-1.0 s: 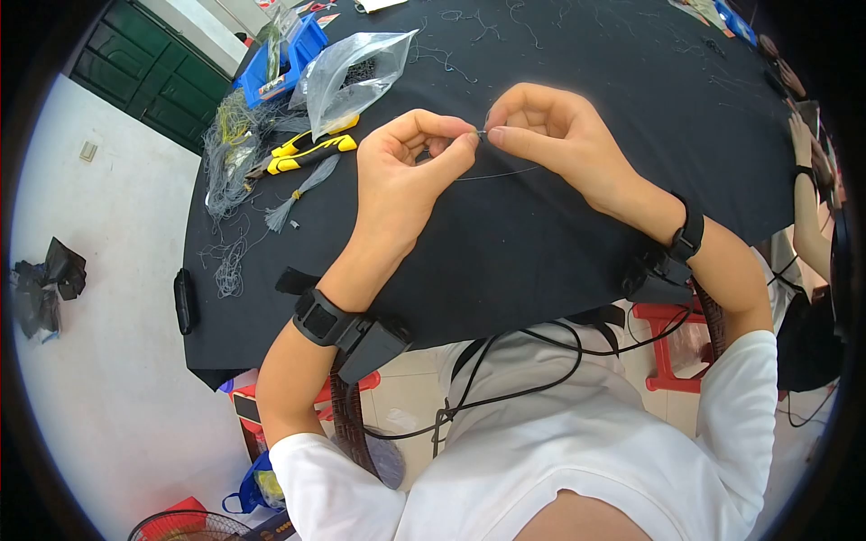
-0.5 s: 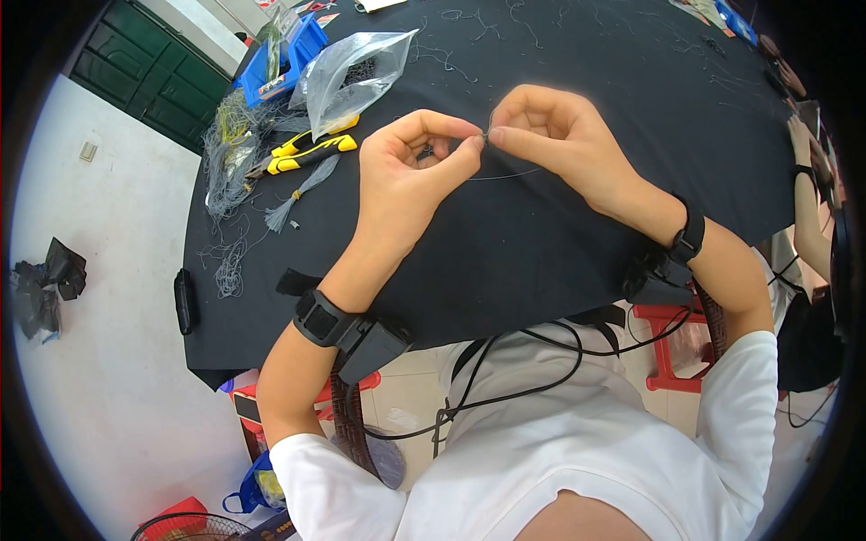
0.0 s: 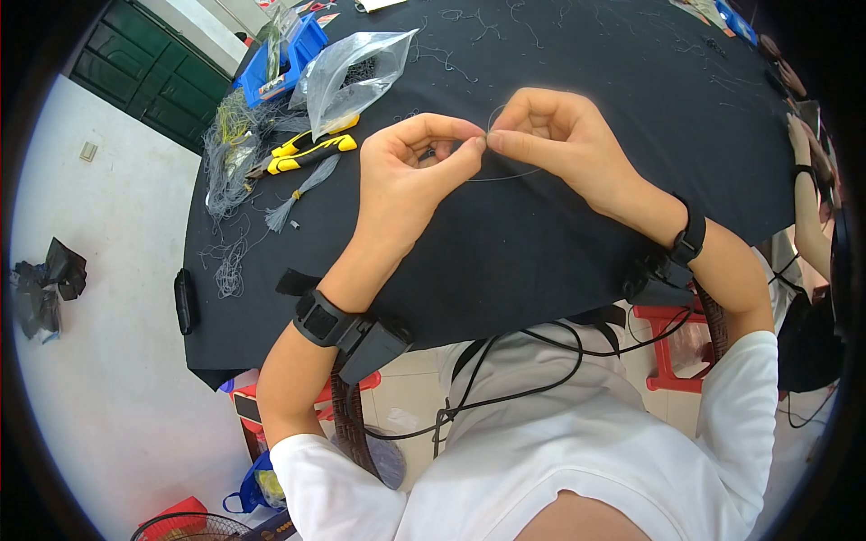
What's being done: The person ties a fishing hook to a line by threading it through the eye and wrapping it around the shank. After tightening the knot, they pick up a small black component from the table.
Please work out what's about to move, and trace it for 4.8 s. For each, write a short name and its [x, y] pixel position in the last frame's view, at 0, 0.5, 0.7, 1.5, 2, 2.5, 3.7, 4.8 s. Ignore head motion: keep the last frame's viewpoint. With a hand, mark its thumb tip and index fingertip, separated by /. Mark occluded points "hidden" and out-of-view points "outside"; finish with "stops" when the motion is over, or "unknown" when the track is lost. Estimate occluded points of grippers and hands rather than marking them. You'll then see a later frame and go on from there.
thin gray fishing line: [506, 177] [503, 200] [503, 202] [502, 206] [502, 207] [503, 185] [510, 170] [515, 164]
left hand: [477, 146]/[478, 134] [469, 134]/[474, 122] [469, 135]/[474, 123] [472, 137]/[477, 125] [473, 141]/[475, 126] [476, 141]/[475, 129] [469, 134]/[470, 118] [472, 146]/[471, 127]
right hand: [500, 138]/[497, 140] [488, 146]/[485, 156] [498, 134]/[501, 147] [508, 126]/[511, 144] [509, 126]/[519, 145] [509, 127]/[495, 136] [516, 105]/[506, 114] [513, 105]/[506, 115]

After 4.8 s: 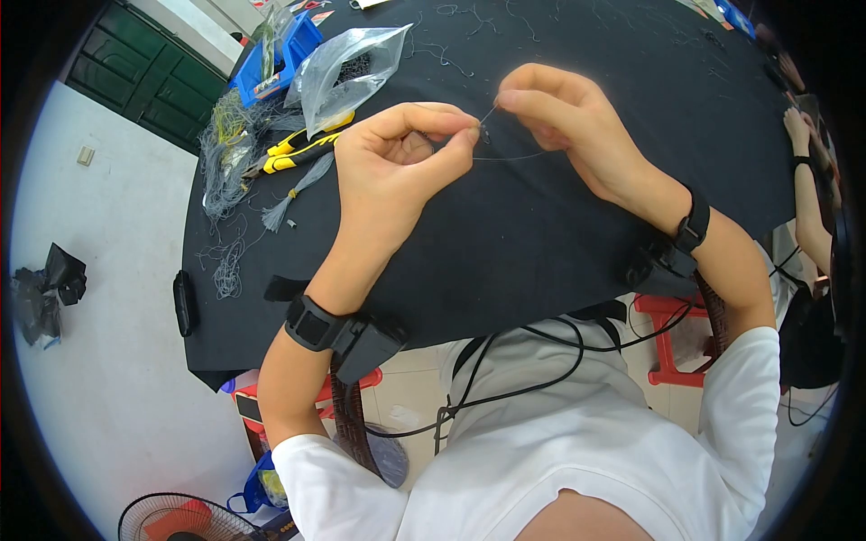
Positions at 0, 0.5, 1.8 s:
thin gray fishing line: [511, 158] [498, 184] [502, 160]
left hand: [467, 140]/[465, 122] [470, 135]/[470, 118] [456, 125]/[456, 107]
right hand: [508, 98]/[502, 108] [480, 161]/[482, 166] [497, 119]/[491, 130]

